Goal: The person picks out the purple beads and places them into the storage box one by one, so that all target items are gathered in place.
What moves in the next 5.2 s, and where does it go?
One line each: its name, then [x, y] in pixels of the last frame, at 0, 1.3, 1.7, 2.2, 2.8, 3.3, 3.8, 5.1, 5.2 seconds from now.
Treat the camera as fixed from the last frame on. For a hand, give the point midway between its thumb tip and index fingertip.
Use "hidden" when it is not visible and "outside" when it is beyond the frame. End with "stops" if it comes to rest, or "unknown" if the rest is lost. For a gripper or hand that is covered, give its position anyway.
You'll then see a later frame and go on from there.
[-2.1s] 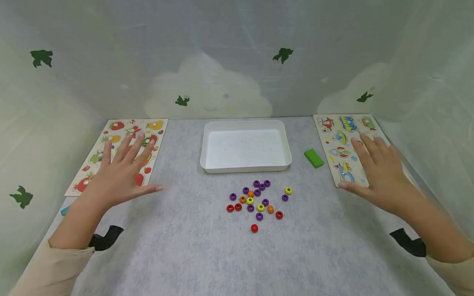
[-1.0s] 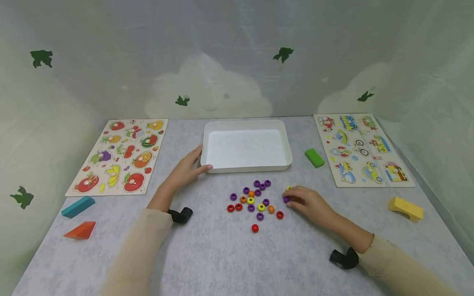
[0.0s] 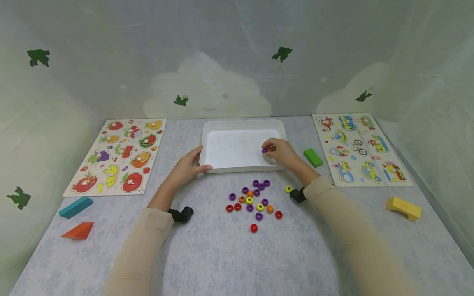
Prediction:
purple bead: [266, 183] [265, 183] [265, 175] [261, 153] stops
purple bead: [261, 187] [261, 187] [261, 187] [261, 187] [261, 187] [261, 187] [259, 182] [257, 156] [257, 156]
right hand: [256, 151] [258, 182] [257, 175] [254, 155] [252, 154] [252, 183] [252, 181] [249, 153] [248, 159]

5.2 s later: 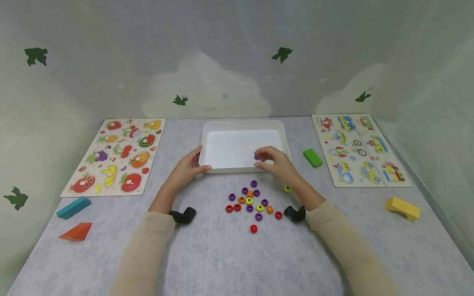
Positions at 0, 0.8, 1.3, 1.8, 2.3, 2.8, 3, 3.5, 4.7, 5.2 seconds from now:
purple bead: [254, 183] [253, 181] [262, 148] [262, 148] [263, 152] stops
purple bead: [256, 193] [256, 193] [256, 193] [256, 193] [256, 193] [256, 193] [256, 190] [262, 149] [271, 130] [271, 130]
right hand: [248, 159] [245, 181] [254, 148] [253, 149] [250, 162] [247, 192] [247, 190] [255, 150] [255, 184] [255, 202]

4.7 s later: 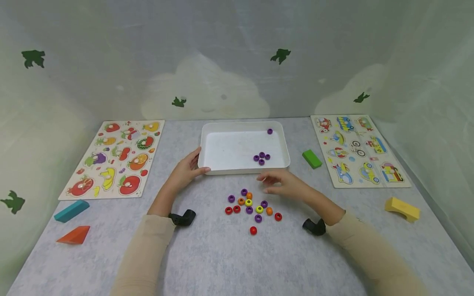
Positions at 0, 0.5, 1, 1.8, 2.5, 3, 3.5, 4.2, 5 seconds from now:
purple bead: [264, 204] [263, 204] [257, 158] [257, 152] stops
purple bead: [244, 192] [244, 192] [244, 192] [244, 192] [244, 192] [243, 192] [253, 153] [256, 156] [253, 159]
right hand: [254, 185] [255, 204] [250, 160] [248, 150] [235, 189] [235, 191] [246, 155] [248, 154] [221, 198]

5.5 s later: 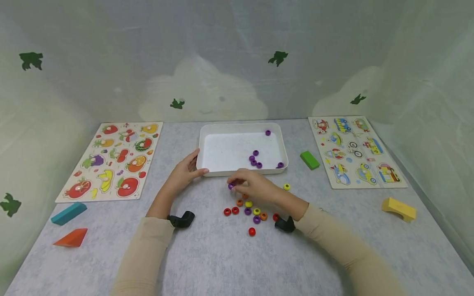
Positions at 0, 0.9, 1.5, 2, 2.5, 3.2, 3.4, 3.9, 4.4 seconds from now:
purple bead: [231, 186] [256, 159] stops
purple bead: [247, 211] [247, 211] [247, 211] [247, 211] [246, 194] [256, 157] stops
right hand: [224, 186] [247, 159] [243, 189] [239, 212] [240, 194] [248, 156] [248, 157] [249, 181] [249, 221]

